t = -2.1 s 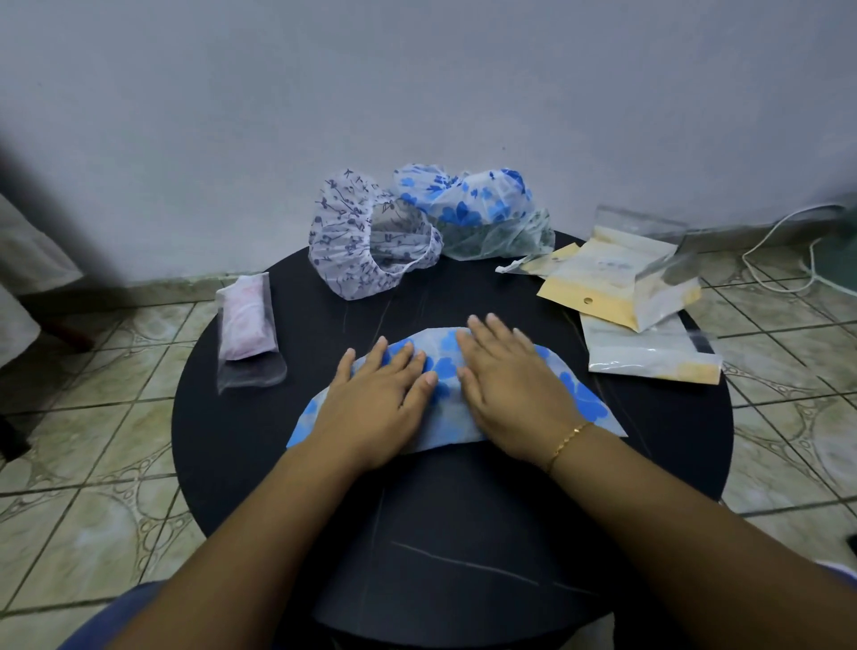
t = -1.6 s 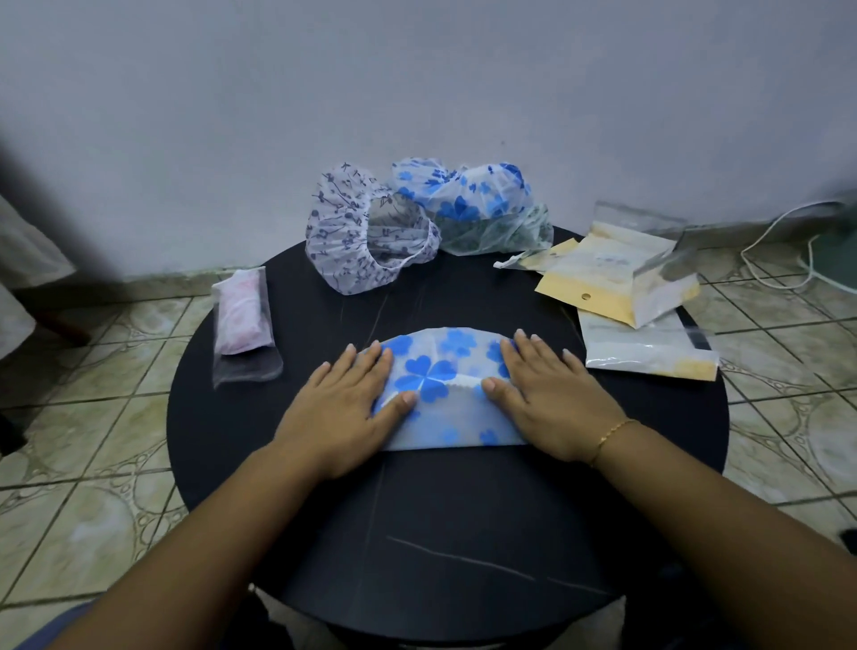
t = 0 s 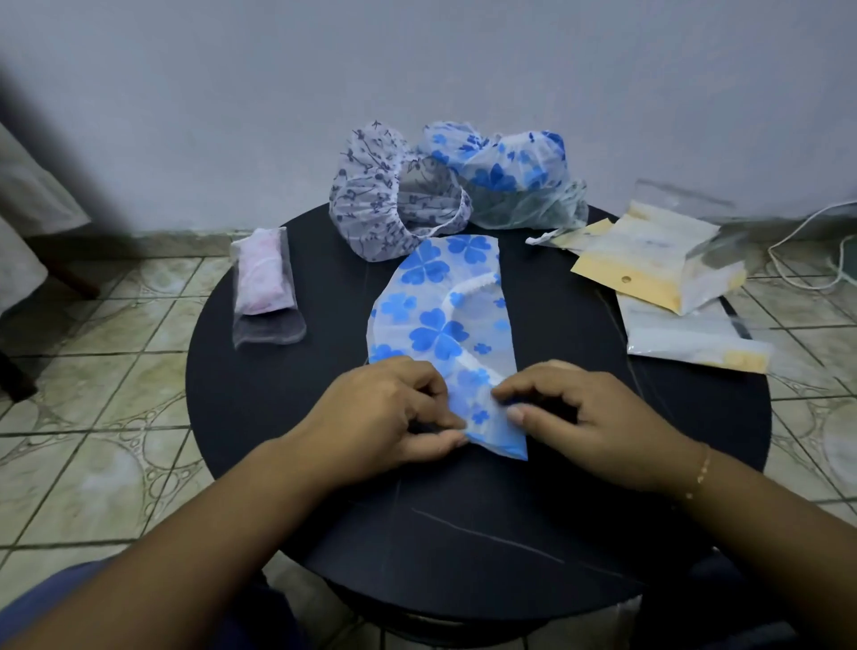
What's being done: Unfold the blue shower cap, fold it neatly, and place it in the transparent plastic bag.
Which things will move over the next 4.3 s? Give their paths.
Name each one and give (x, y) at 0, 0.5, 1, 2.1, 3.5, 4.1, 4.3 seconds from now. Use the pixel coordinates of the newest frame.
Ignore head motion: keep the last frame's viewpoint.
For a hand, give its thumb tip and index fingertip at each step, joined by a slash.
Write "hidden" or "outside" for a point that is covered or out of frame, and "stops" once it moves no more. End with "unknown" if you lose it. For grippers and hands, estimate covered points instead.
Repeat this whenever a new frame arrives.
blue clover-print shower cap: (445, 335) (454, 334) (453, 333) (449, 328) (448, 332) (458, 332) (462, 329)
left hand: (466, 437)/(467, 426) (474, 439)/(467, 415) (474, 412)/(461, 403) (452, 375)/(423, 402) (471, 368)/(456, 381) (476, 416)/(462, 387) (481, 394)/(469, 387)
right hand: (499, 413)/(484, 391) (494, 411)/(488, 416) (496, 386)/(503, 391) (499, 423)/(492, 404) (488, 370)/(501, 359) (500, 411)/(497, 405) (495, 404)/(492, 372)

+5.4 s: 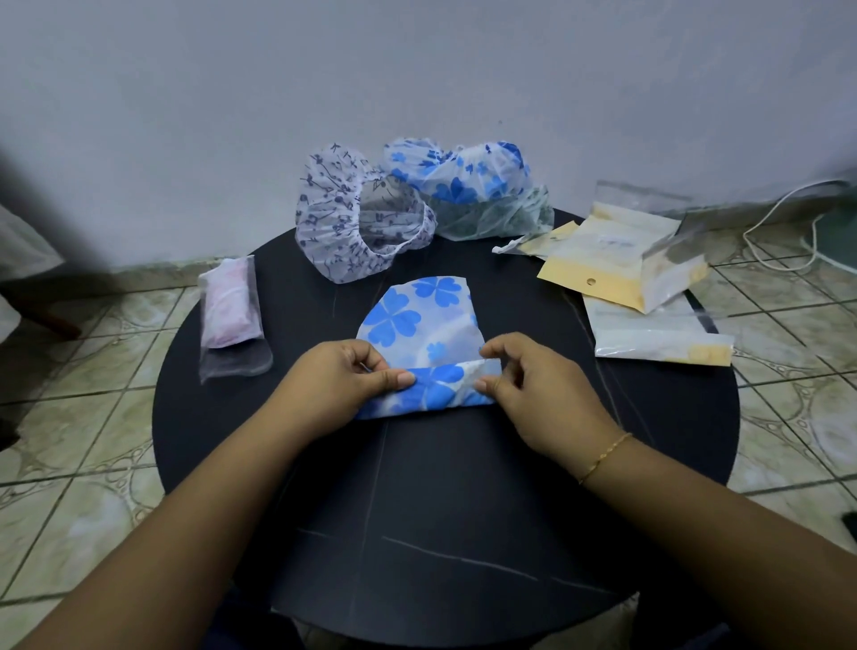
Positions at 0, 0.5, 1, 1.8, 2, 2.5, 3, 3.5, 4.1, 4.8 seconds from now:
blue clover-print shower cap: (426, 348) (425, 344) (426, 342) (431, 359) (428, 365) (425, 363) (437, 358) (432, 382) (444, 380) (395, 374)
left hand: (414, 375)/(383, 385) (413, 373)/(395, 366) (441, 408)/(415, 365) (417, 362)/(373, 393) (416, 368)/(367, 400) (411, 369)/(382, 353) (442, 391)/(431, 363) (429, 367)/(386, 383) (450, 391)/(446, 356) (414, 424)/(414, 336)
right hand: (475, 377)/(477, 347) (471, 408)/(447, 359) (462, 397)/(445, 356) (475, 351)/(482, 357) (473, 357)/(481, 358) (462, 409)/(456, 377) (472, 391)/(465, 354) (461, 349)/(470, 356) (448, 397)/(438, 348) (446, 343)/(436, 317)

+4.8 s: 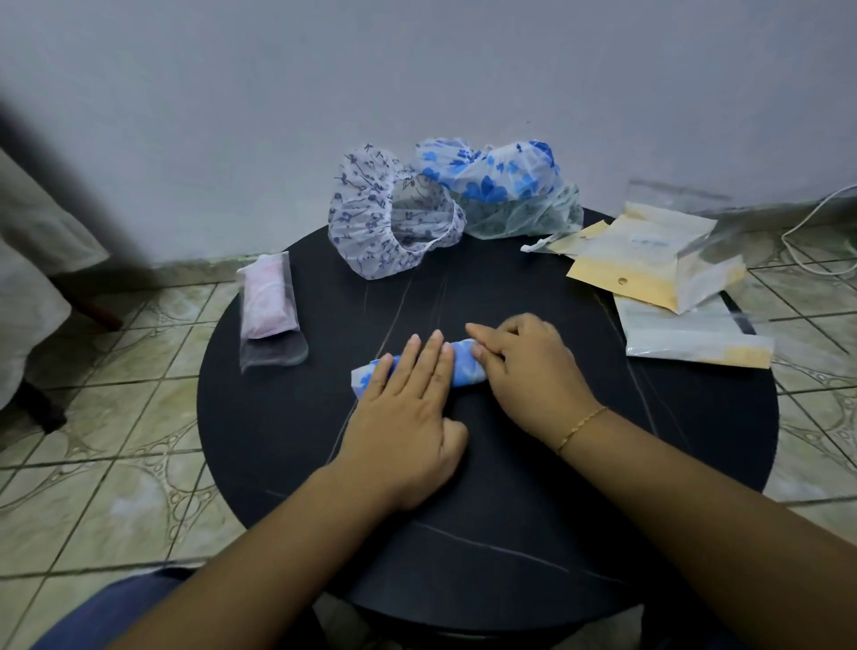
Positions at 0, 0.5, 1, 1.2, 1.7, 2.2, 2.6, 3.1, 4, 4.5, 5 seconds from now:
blue clover-print shower cap: (426, 367) (433, 368) (435, 371) (435, 372) (426, 372) (428, 372) (432, 371) (427, 371) (542, 290) (615, 276) (614, 283)
transparent plastic bag with white zipper: (550, 244) (550, 244) (550, 244) (550, 244) (550, 244) (550, 244) (550, 244) (550, 244) (550, 244) (531, 268) (512, 291)
left hand: (446, 416)/(445, 331) (457, 395)/(454, 332) (413, 411)/(394, 351) (412, 412)/(397, 348) (414, 411)/(413, 352) (407, 401)/(365, 348) (434, 409)/(424, 347) (374, 397)/(378, 381) (531, 324)/(547, 348) (589, 227)/(600, 247) (523, 308)/(518, 305)
right hand: (476, 339)/(465, 313) (450, 384)/(446, 332) (476, 387)/(471, 338) (476, 394)/(467, 340) (449, 383)/(442, 338) (471, 389)/(474, 339) (459, 402)/(445, 349) (463, 394)/(447, 350) (555, 336)/(577, 315) (602, 321)/(621, 302) (605, 325)/(627, 305)

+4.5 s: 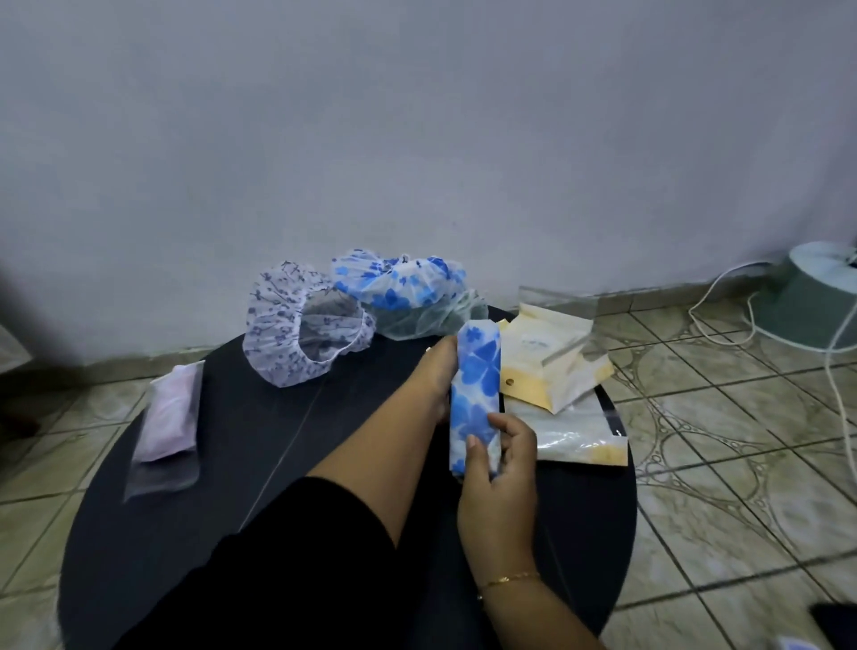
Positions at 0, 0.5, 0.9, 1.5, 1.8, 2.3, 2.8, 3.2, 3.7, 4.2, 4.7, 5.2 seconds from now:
blue clover-print shower cap: (477, 391) (474, 393) (465, 443) (456, 469) (447, 506) (452, 573) (445, 560) (411, 530) (386, 490) (357, 469) (279, 462) (223, 385)
transparent plastic bag with white zipper: (436, 368) (419, 392) (368, 459) (329, 481) (330, 484) (337, 486) (340, 482) (338, 477) (349, 479) (350, 469) (269, 459) (218, 385)
left hand: (472, 337)/(481, 356) (417, 414)/(414, 411) (331, 485)/(335, 448) (354, 562)/(385, 519) (349, 571)/(372, 528) (354, 574)/(351, 503) (361, 579)/(357, 499) (366, 594)/(366, 510) (368, 617)/(370, 537) (368, 620)/(383, 539) (252, 521)/(237, 492) (184, 405)/(180, 383)
right hand: (472, 432)/(480, 417) (471, 437)/(482, 421) (472, 480)/(484, 470) (464, 511)/(469, 490) (470, 553)/(462, 521) (469, 610)/(457, 585) (457, 594)/(446, 568) (419, 572)/(421, 532) (415, 569)/(406, 502) (393, 528)/(394, 505) (298, 530)/(301, 497) (215, 431)/(226, 408)

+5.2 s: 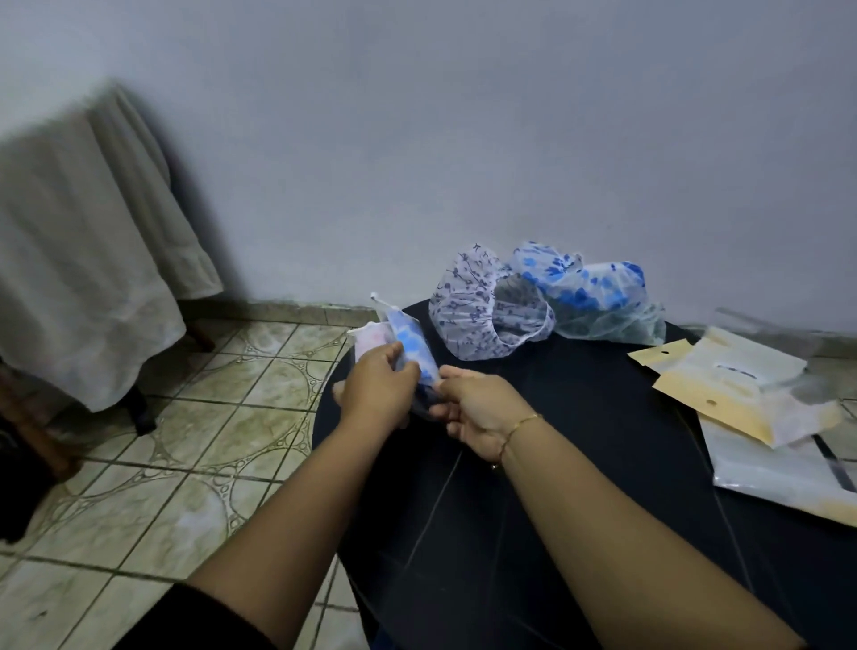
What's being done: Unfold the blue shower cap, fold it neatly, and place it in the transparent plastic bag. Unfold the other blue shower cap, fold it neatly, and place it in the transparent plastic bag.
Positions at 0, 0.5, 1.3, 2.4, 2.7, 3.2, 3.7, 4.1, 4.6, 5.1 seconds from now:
blue clover-print shower cap: (583, 280) (583, 280) (583, 280) (606, 251) (608, 340) (601, 478) (591, 473) (571, 471) (558, 495) (569, 495)
transparent plastic bag with white zipper: (410, 346) (423, 362) stops
left hand: (408, 359)/(398, 339) (409, 353)/(401, 338) (520, 318)/(511, 301) (569, 240)/(563, 228) (550, 336)/(535, 326) (522, 522)/(505, 530) (511, 468)/(497, 477) (434, 498)/(437, 503) (466, 428)/(425, 476) (457, 469)/(451, 484)
right hand: (434, 387)/(434, 369) (438, 381)/(437, 364) (538, 335)/(540, 325) (647, 282)/(661, 252) (651, 393)/(678, 342) (760, 520)/(763, 509) (692, 510)/(670, 531) (716, 528)/(683, 529) (680, 522)/(669, 541) (674, 523)/(684, 504)

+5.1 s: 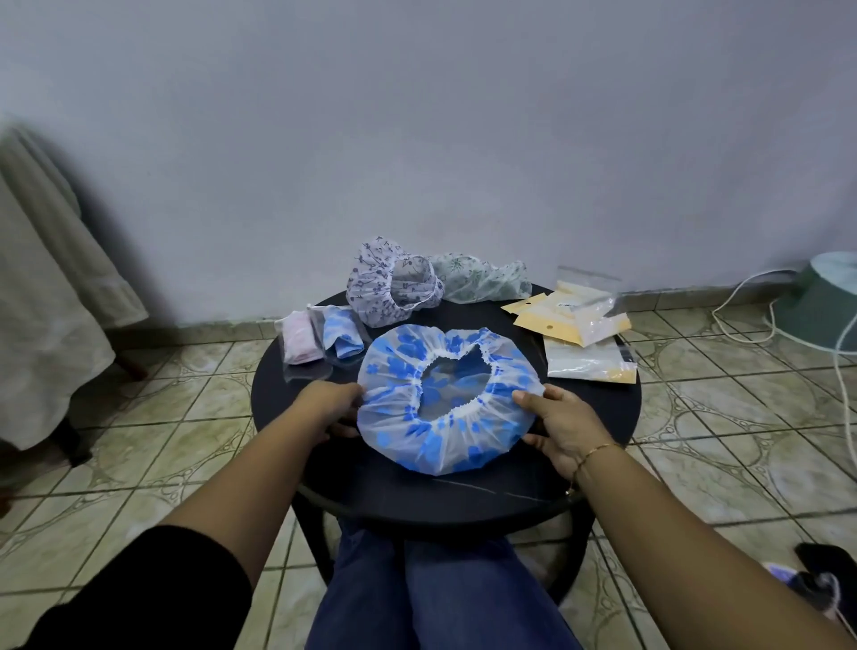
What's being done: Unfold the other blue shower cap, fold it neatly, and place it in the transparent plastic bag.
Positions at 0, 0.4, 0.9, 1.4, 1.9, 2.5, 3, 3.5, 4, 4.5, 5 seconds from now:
blue clover-print shower cap: (447, 397) (445, 411) (433, 400) (436, 413) (456, 405) (454, 427) (434, 429) (439, 423) (431, 421) (446, 429) (446, 422)
left hand: (365, 392)/(365, 408) (352, 403)/(353, 414) (305, 409)/(305, 415) (319, 412)/(307, 436) (375, 415)/(377, 417) (378, 358)/(375, 397) (341, 385)/(323, 422) (343, 401)/(333, 374) (387, 472)/(366, 405) (430, 438)/(408, 425) (407, 426)/(395, 392)
right hand: (509, 394)/(523, 388) (529, 388)/(525, 415) (541, 415)/(540, 423) (552, 373)/(553, 387) (538, 402)/(574, 397) (546, 384)/(539, 386) (527, 413)/(535, 403) (540, 392)/(554, 377) (477, 453)/(505, 388) (531, 393)/(550, 380) (499, 428)/(515, 389)

